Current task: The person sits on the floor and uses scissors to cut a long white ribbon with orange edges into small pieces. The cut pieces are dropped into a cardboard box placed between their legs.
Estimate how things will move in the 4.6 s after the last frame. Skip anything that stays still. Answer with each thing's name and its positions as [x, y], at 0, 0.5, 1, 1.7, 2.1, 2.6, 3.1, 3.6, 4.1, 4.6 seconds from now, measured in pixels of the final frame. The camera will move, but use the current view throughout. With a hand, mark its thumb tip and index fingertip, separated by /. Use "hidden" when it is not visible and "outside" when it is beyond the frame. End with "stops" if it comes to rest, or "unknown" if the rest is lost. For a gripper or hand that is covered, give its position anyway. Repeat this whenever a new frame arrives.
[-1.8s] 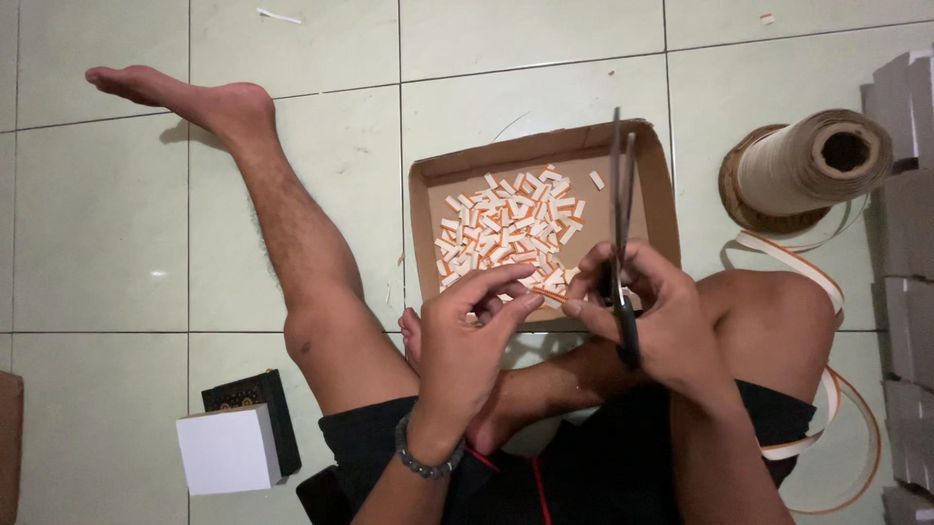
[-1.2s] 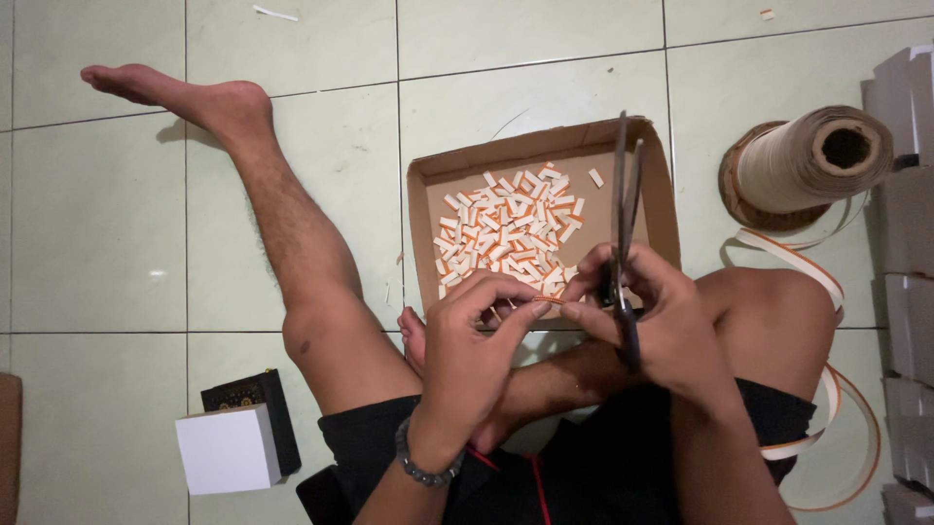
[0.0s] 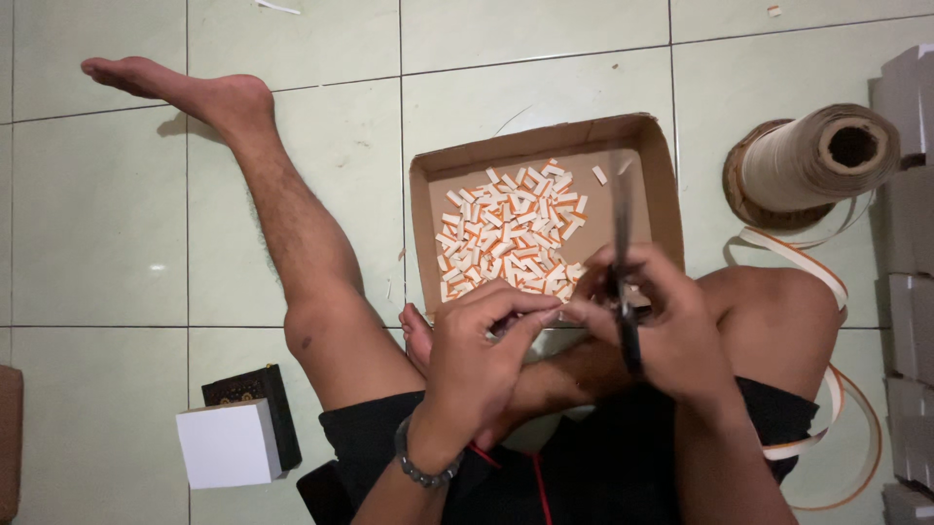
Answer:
black-handled scissors: [620, 274] [573, 359] [557, 316] [556, 319] [558, 320] [558, 320] [556, 312] [552, 292] [590, 198] [580, 226]
long white ribbon with orange edge: [565, 308] [573, 255] [603, 281] [601, 285] [602, 288] [602, 288] [601, 285] [653, 273] [683, 299] [683, 310]
left hand: [552, 312]/[558, 307] [489, 269]/[495, 261] [521, 294]/[529, 285] [525, 296]/[531, 291] [527, 298]/[533, 290] [532, 299]/[537, 291] [530, 294]/[533, 287] [528, 279]/[533, 274] [501, 265]/[512, 255] [513, 270]/[516, 257]
right hand: [570, 314]/[595, 271] [556, 423]/[555, 384] [524, 387]/[523, 346] [532, 385]/[522, 317] [530, 386]/[534, 297] [541, 394]/[536, 294] [539, 384]/[527, 342] [533, 348]/[529, 329] [604, 245]/[612, 210] [598, 260]/[600, 229]

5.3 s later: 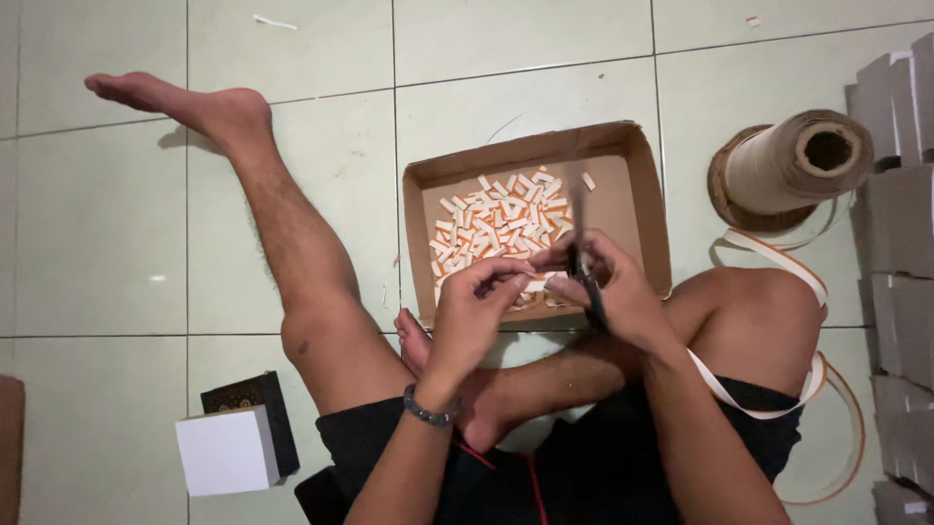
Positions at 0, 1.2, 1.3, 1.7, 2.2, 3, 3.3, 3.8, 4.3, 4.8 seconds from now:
black-handled scissors: [579, 248] [609, 261] [611, 262] [607, 263] [622, 268] [623, 276] [620, 276] [666, 266] [523, 352] [509, 313]
long white ribbon with orange edge: [546, 279] [565, 295] [565, 295] [567, 297] [568, 297] [567, 298] [568, 300] [576, 293] [545, 271] [578, 287]
left hand: [526, 278]/[533, 263] [538, 290]/[535, 282] [539, 292]/[535, 282] [548, 298]/[542, 278] [562, 302]/[553, 274] [555, 302]/[558, 291] [555, 303]/[559, 294] [530, 288]/[532, 282] [398, 245]/[400, 237] [481, 284]/[481, 274]
right hand: [546, 286]/[554, 249] [568, 298]/[585, 257] [568, 298]/[585, 257] [567, 301]/[584, 263] [569, 303]/[589, 265] [569, 307]/[588, 271] [568, 307]/[585, 274] [597, 285]/[633, 250] [509, 397]/[514, 371] [503, 378]/[498, 357]

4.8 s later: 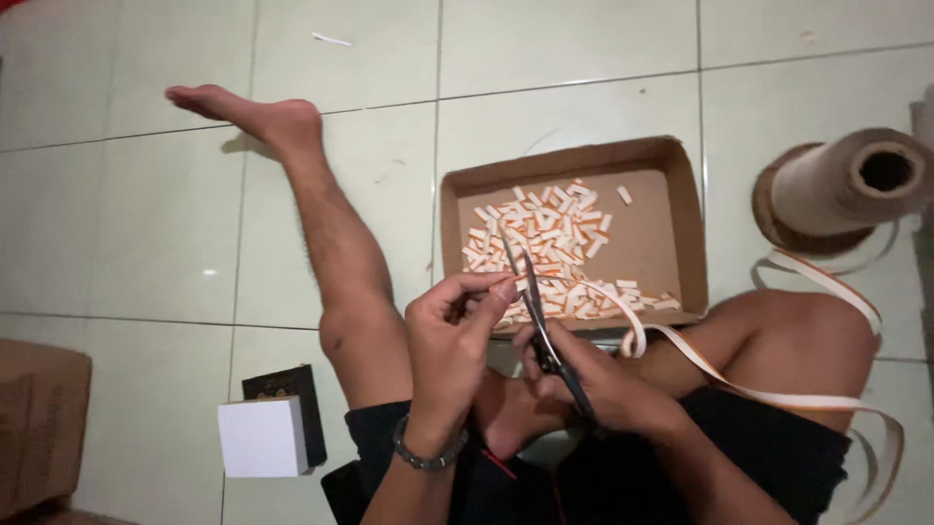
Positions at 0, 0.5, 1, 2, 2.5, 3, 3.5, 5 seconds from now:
black-handled scissors: [537, 318] [552, 319] [557, 318] [563, 311] [562, 305] [597, 280] [696, 204] [659, 219]
long white ribbon with orange edge: [606, 293] [629, 303] [631, 304] [631, 303] [628, 292] [625, 229] [657, 207] [594, 306]
left hand: [510, 286]/[511, 277] [537, 290]/[539, 280] [542, 293]/[545, 285] [545, 288]/[554, 281] [552, 290]/[558, 278] [533, 272]/[540, 262] [524, 276]/[524, 265] [591, 299]/[588, 290]
right hand: [527, 381]/[524, 361] [543, 380]/[528, 344] [563, 379]/[525, 328] [564, 376]/[537, 344] [545, 371]/[536, 335] [565, 310]/[571, 285] [663, 230]/[709, 218] [586, 288]/[607, 240]

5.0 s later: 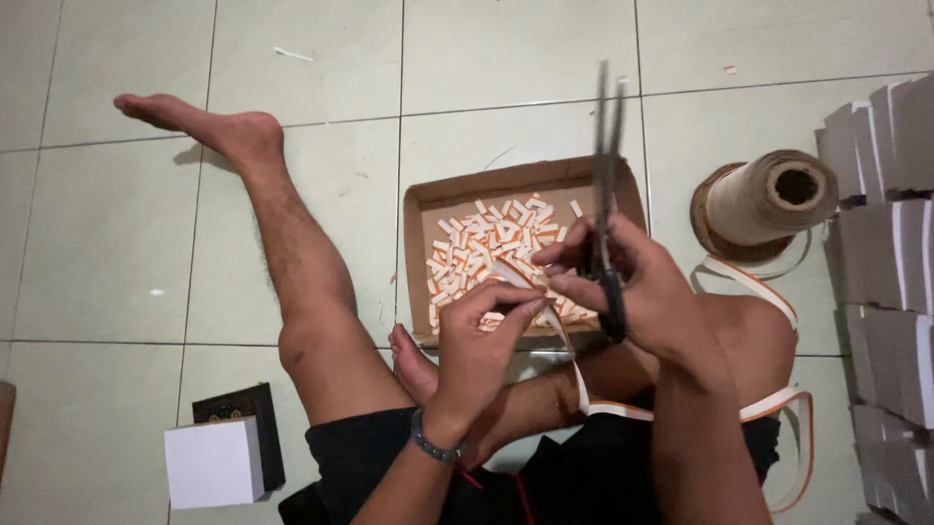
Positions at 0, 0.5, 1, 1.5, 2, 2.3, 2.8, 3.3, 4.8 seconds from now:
black-handled scissors: [604, 226] [628, 223] [582, 282] [599, 292] [632, 310] [640, 308] [645, 306] [638, 316] [606, 309]
long white ribbon with orange edge: [549, 306] [543, 270] [537, 312] [548, 316] [552, 324] [557, 325] [556, 325] [555, 325] [550, 319]
left hand: [546, 301]/[543, 292] [520, 293]/[522, 284] [524, 316]/[520, 286] [531, 318]/[532, 315] [543, 322]/[536, 319] [539, 327]/[541, 324] [537, 326]/[537, 327] [539, 324]/[538, 313] [535, 324]/[548, 320]
right hand: [541, 291]/[560, 246] [555, 275]/[582, 237] [571, 322]/[570, 295] [569, 326]/[578, 301] [564, 335]/[581, 305] [570, 340]/[591, 303] [568, 341]/[595, 302] [568, 342]/[587, 306] [551, 329]/[572, 306]

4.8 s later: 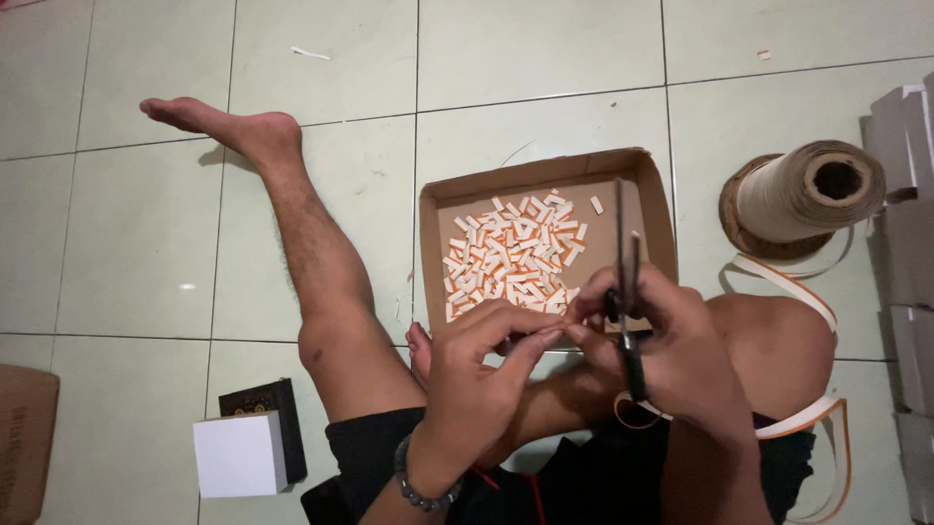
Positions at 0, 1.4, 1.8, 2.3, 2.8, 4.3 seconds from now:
black-handled scissors: [626, 314] [532, 320] [539, 325] [538, 319] [533, 317] [643, 265]
long white ribbon with orange edge: [566, 324] [591, 290] [590, 290] [595, 287] [590, 294] [619, 253]
left hand: [551, 329]/[564, 324] [506, 298]/[508, 291] [514, 298]/[518, 295] [516, 298]/[521, 294] [516, 298]/[519, 293] [503, 313]/[505, 309]
right hand: [568, 333]/[590, 309] [517, 381]/[517, 321] [522, 376]/[523, 312] [523, 371]/[522, 363] [525, 366]/[518, 359] [602, 278]/[631, 255]

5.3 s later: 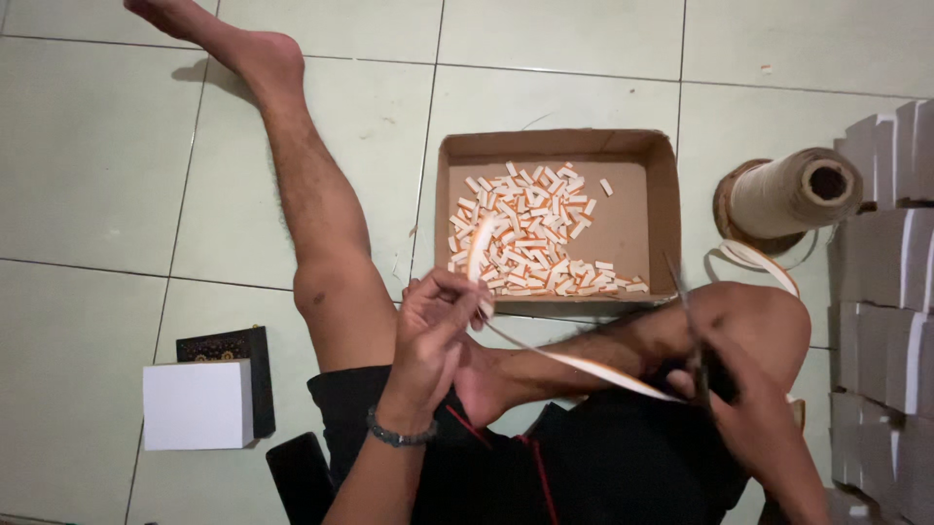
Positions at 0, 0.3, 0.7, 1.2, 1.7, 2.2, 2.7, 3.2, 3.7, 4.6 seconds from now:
black-handled scissors: [695, 338] [643, 289] [640, 280] [600, 309] [585, 330] [604, 293] [673, 255] [704, 247] [691, 252] [683, 260]
long white ribbon with orange edge: [547, 353] [522, 365] [548, 351] [558, 377] [541, 335] [534, 319] [570, 279] [627, 255] [627, 261] [622, 270]
left hand: [477, 297]/[472, 294] [515, 359]/[507, 355] [542, 384]/[541, 380] [507, 364]/[510, 362] [517, 334]/[522, 334] [517, 323]/[519, 318] [555, 284]/[533, 257] [616, 247]/[608, 238] [621, 253]/[620, 235] [626, 268]/[624, 253]
right hand: [676, 378]/[693, 331] [597, 345]/[593, 297] [576, 321]/[586, 282] [564, 384]/[562, 342] [536, 357]/[567, 301] [543, 323]/[571, 289] [592, 286]/[621, 254] [640, 270]/[662, 244] [627, 279]/[650, 252] [628, 285]/[648, 255]

